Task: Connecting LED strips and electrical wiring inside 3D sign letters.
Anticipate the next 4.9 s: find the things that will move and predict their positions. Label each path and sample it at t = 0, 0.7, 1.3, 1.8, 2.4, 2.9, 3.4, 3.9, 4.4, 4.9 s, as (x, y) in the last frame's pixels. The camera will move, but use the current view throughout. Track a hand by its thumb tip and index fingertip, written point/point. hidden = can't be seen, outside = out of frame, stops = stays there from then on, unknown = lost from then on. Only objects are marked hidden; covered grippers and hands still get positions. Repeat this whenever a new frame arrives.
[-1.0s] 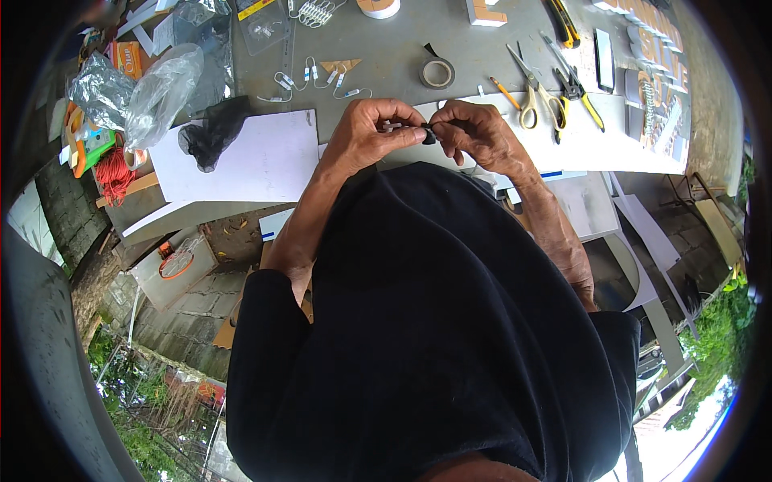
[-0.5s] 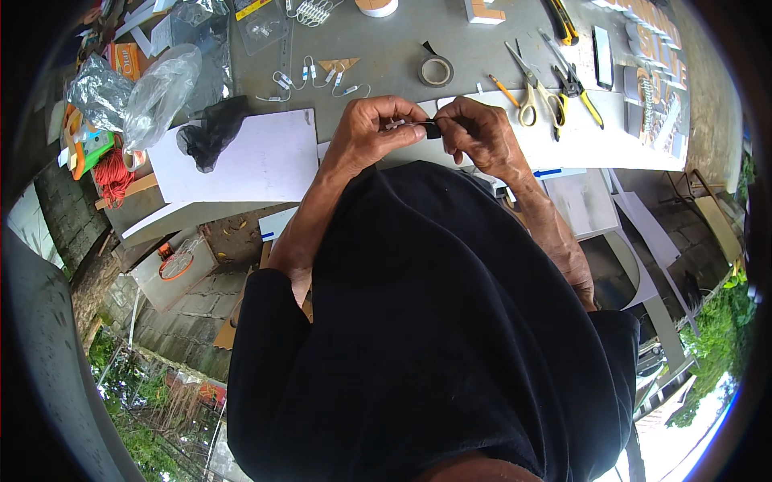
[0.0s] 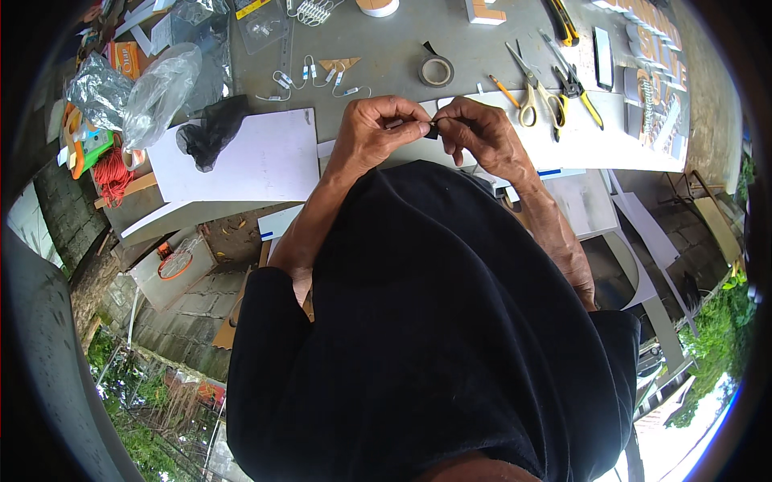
small piece of black electrical tape: (432, 131) (434, 138) (440, 149) (432, 137) (439, 133) (441, 125) (445, 122) (454, 122) (446, 124) (449, 118)
thin white electrical wire: (470, 166) (475, 165) (476, 169) (473, 163) (469, 165) (473, 162) (472, 166) (484, 172) stops
left hand: (422, 129)/(425, 119) (427, 133)/(430, 126) (436, 145)/(443, 110) (424, 131)/(430, 104) (428, 133)/(432, 115) (433, 130)/(432, 124) (433, 133)/(435, 130) (440, 139)/(445, 132) (431, 131)/(434, 130) (433, 122)/(442, 114)
right hand: (445, 119)/(441, 127) (439, 131)/(443, 139) (452, 142)/(448, 139) (444, 139)/(434, 121) (445, 136)/(438, 122) (450, 127)/(445, 123) (449, 131)/(452, 135) (455, 132)/(461, 141) (454, 133)/(459, 134) (457, 131)/(457, 130)

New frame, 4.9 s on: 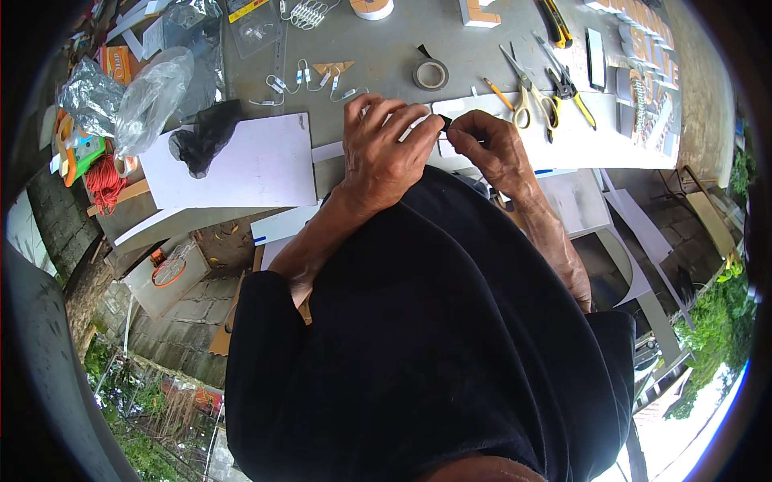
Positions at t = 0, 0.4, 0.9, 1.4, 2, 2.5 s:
small piece of black electrical tape: (445, 122) (440, 125) (438, 139) (435, 142) (435, 143) (438, 148)
left hand: (429, 126)/(439, 119) (430, 134)/(435, 131) (433, 139)/(429, 135) (430, 145)/(429, 136) stops

